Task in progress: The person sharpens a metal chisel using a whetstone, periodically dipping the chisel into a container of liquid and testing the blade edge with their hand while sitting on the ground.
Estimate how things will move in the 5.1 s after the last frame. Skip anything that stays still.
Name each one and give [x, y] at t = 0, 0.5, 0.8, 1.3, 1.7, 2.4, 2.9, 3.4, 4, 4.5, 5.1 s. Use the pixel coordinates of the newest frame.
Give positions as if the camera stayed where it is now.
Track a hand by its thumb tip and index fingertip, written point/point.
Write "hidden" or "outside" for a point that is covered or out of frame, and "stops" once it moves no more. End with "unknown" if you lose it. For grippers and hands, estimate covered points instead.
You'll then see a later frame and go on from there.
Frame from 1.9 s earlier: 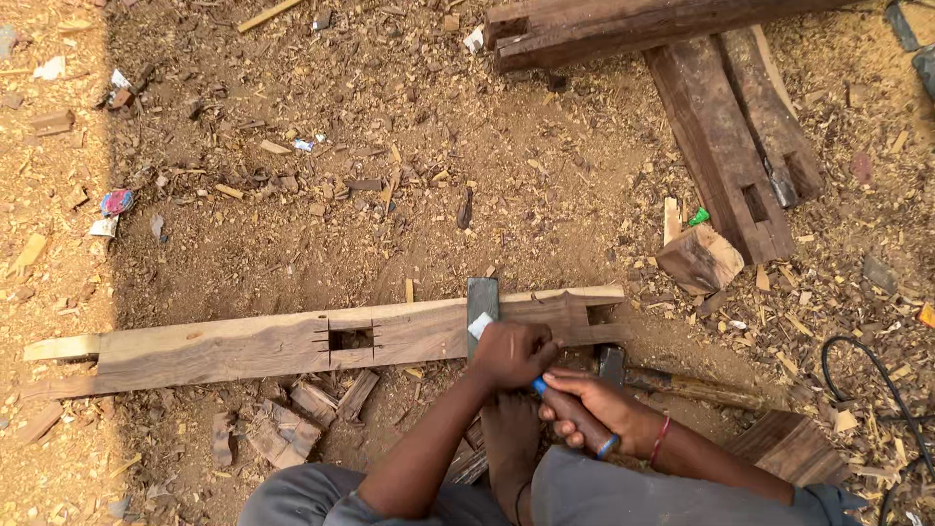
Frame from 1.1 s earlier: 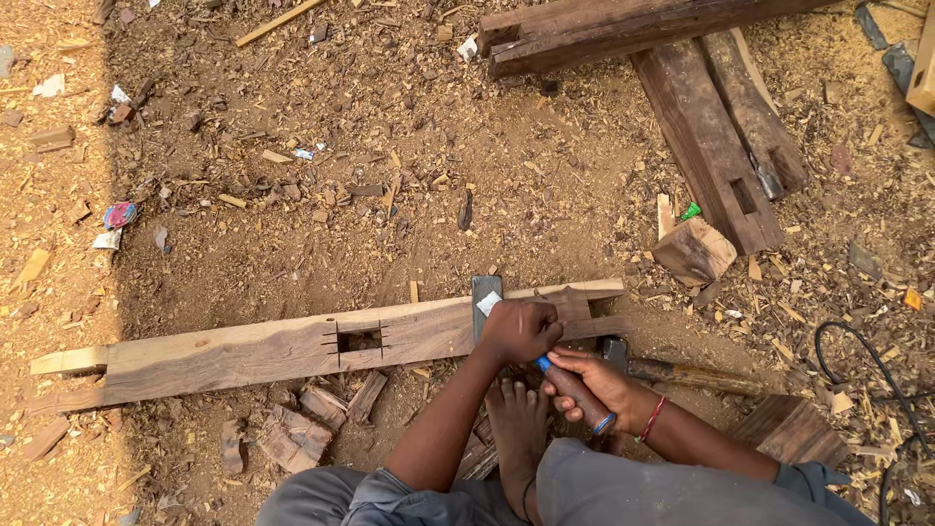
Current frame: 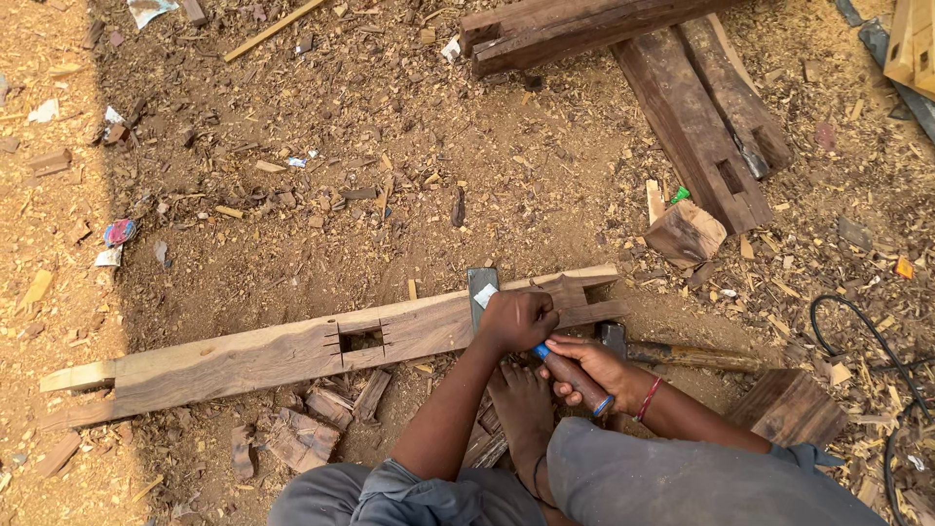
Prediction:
wide chisel with wooden handle and blue bands: [542, 351] [540, 361] [550, 408] [541, 372] [542, 390] [540, 384] [539, 372] [534, 366] [529, 361] [537, 355] [541, 354]
left hand: [553, 318]/[539, 321] [554, 334]/[542, 338] [554, 353]/[544, 358] [555, 342]/[540, 347] [556, 337]/[544, 340] [548, 334]/[536, 336] [545, 332]/[535, 334] [484, 265]/[469, 239] [472, 266]/[464, 249] [489, 267]/[463, 231] [554, 323]/[535, 328]
right hand: [554, 346]/[544, 357] [556, 361]/[547, 368] [554, 385]/[547, 399] [557, 370]/[551, 379] [546, 367]/[534, 375] [556, 371]/[540, 365] [542, 403]/[537, 351] [541, 399]/[533, 348] [539, 393]/[525, 338] [546, 377]/[532, 333] [549, 374]/[549, 360]

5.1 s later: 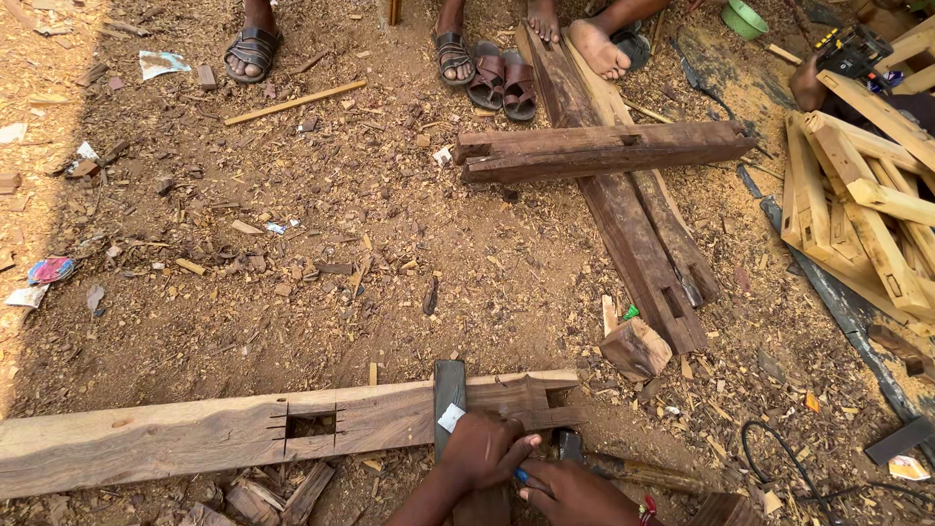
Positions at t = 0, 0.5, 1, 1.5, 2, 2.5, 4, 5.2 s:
wide chisel with wooden handle and blue bands: [519, 473] [512, 480] [515, 469] [512, 478] [513, 450] [514, 427] [519, 463] outside
left hand: [534, 439]/[512, 444] [536, 421]/[513, 435] [530, 430]/[513, 440] [528, 457]/[507, 466] [530, 407]/[510, 413] [533, 403]/[512, 410] [532, 435]/[518, 435] [534, 490]/[516, 499]
right hand: [528, 496]/[525, 480] [523, 477]/[509, 462] [530, 481]/[511, 455] [529, 494]/[511, 468] [532, 460]/[514, 438] [530, 446]/[508, 426] [536, 475]/[520, 453] outside/[533, 521]

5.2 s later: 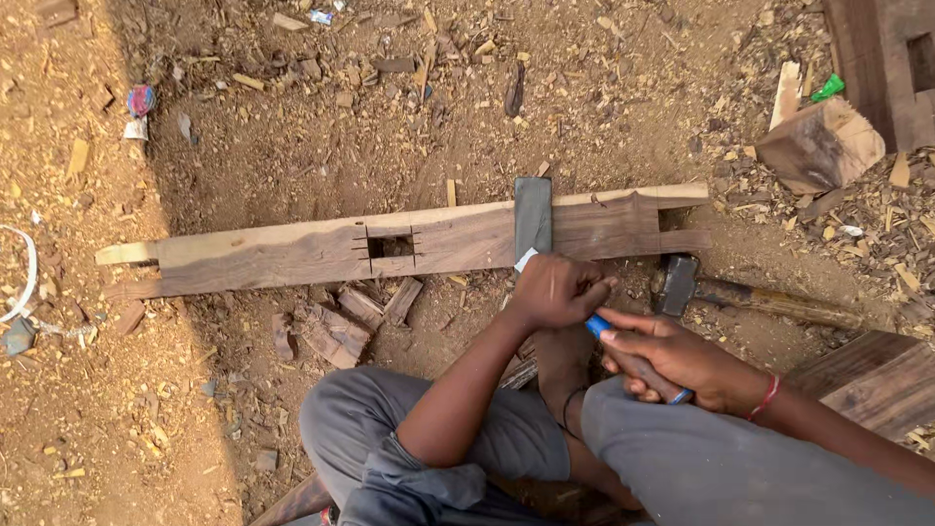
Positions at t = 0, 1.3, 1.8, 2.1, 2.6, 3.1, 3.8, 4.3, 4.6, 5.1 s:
wide chisel with wooden handle and blue bands: [596, 324] [588, 321] [594, 305] [607, 282] [658, 273] [663, 313] [652, 310] [416, 412] [252, 484] outside
left hand: [605, 280]/[585, 285] [616, 264]/[593, 268] [606, 264]/[586, 268] [578, 277]/[567, 231] [495, 249]/[472, 222] [577, 304]/[556, 230] [547, 285]/[483, 198] outside outside outside
right hand: [614, 331]/[597, 308] [602, 322]/[590, 296] [605, 309]/[586, 292] [617, 323]/[633, 254] [655, 314]/[678, 250] [649, 337]/[674, 288] [636, 334]/[661, 292] [482, 322]/[478, 283] [301, 510]/[270, 476] outside

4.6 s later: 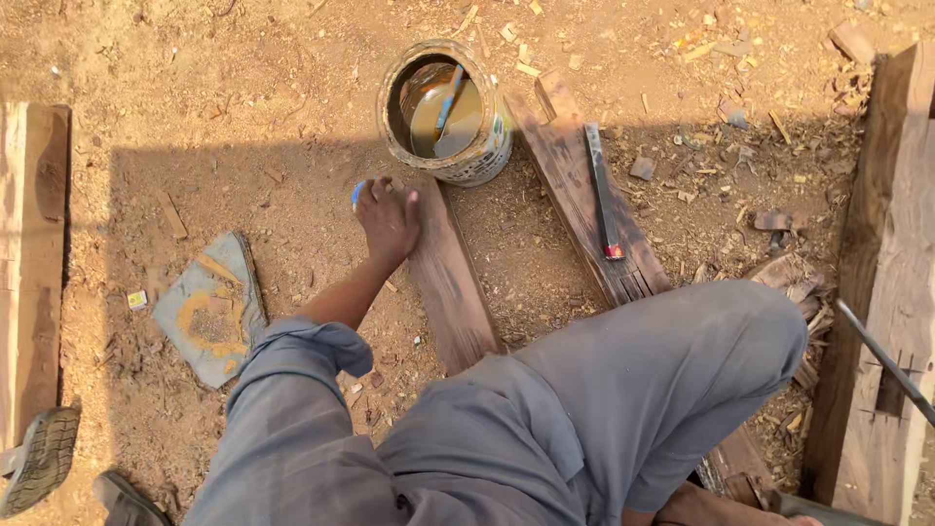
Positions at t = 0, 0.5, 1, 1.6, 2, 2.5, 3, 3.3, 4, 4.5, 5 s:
wide chisel with wooden handle and blue bands: [909, 389] [419, 125] [424, 116] [562, 161] [538, 192] [717, 271] outside outside outside outside outside
left hand: [413, 197]/[386, 178] [410, 187]/[389, 173] [415, 194]/[399, 183] [418, 181]/[402, 171] [421, 176]/[407, 166] [407, 182]/[389, 170] [430, 169]/[380, 155] [641, 283]/[620, 231] outside outside outside
right hand: [858, 426]/[904, 403] [451, 146]/[426, 126] [443, 132]/[429, 126] [588, 201]/[590, 158] [574, 235]/[546, 209] [750, 332]/[748, 281] outside outside outside outside outside

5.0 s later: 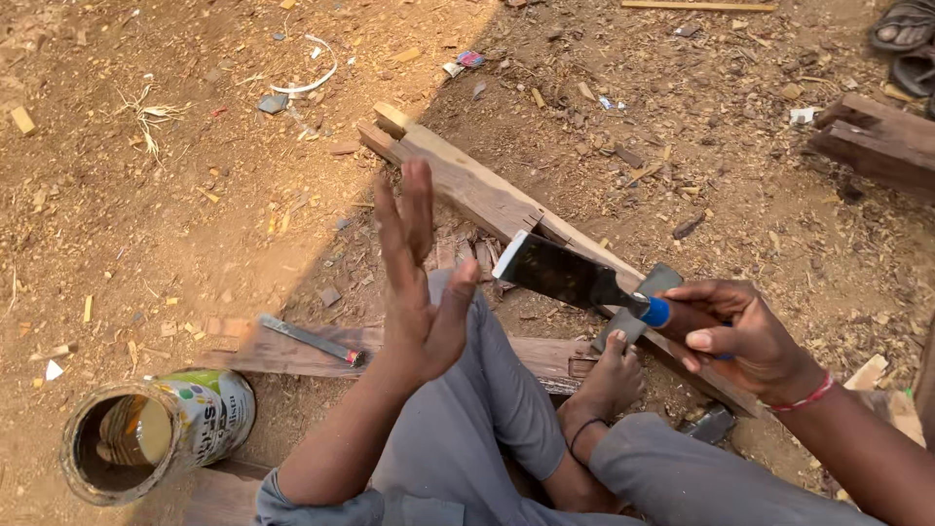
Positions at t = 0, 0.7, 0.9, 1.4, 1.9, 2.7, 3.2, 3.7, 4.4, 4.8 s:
wide chisel with wooden handle and blue bands: [638, 305] [646, 299] [646, 304] [643, 300] [653, 303] [625, 285] [625, 298] [675, 362] [695, 360] [676, 365]
left hand: [467, 260]/[370, 189] [430, 302]/[345, 203] [490, 323]/[399, 227] [518, 410]/[430, 277] [536, 437]/[477, 261] [487, 215]/[548, 232] [517, 225]/[550, 246] [698, 349]/[688, 335] [733, 332]/[718, 338] [716, 342]/[682, 347]
right hand: [692, 335]/[666, 298] [696, 335]/[674, 292] [690, 337]/[676, 290] [653, 328]/[671, 271] [650, 303]/[671, 268] [663, 297]/[657, 268] [648, 325]/[631, 277] [675, 399]/[688, 367] [708, 378]/[702, 369] [688, 386]/[679, 370]

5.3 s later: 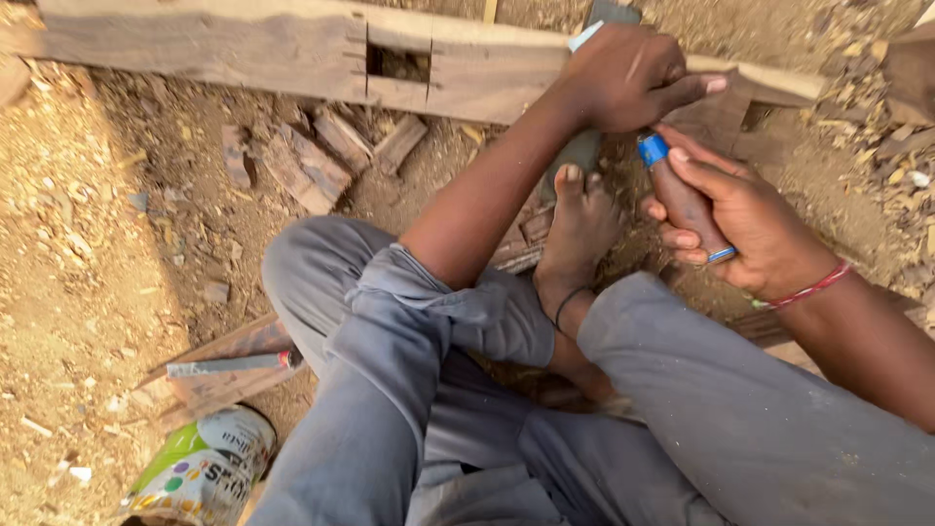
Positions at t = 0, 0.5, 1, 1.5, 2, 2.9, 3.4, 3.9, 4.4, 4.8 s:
wide chisel with wooden handle and blue bands: [649, 142] [652, 146] [646, 159] [632, 180] [597, 194] [584, 190] [576, 215] [600, 187] [604, 142] [584, 191]
left hand: [718, 108]/[646, 112] [712, 93]/[642, 114] [707, 95]/[655, 108] [675, 128]/[625, 140] [651, 129]/[595, 151] [632, 111]/[592, 126] [625, 134]/[575, 144] [639, 133]/[581, 146] [647, 98]/[592, 115] [621, 143]/[571, 145]
right hand: [675, 172]/[645, 144] [695, 161]/[663, 137] [685, 172]/[658, 141] [667, 193]/[642, 169] [626, 195]/[603, 190] [606, 195]/[578, 172] [608, 209]/[582, 183] [630, 197]/[600, 170] [635, 146]/[603, 162] [618, 196]/[589, 177]

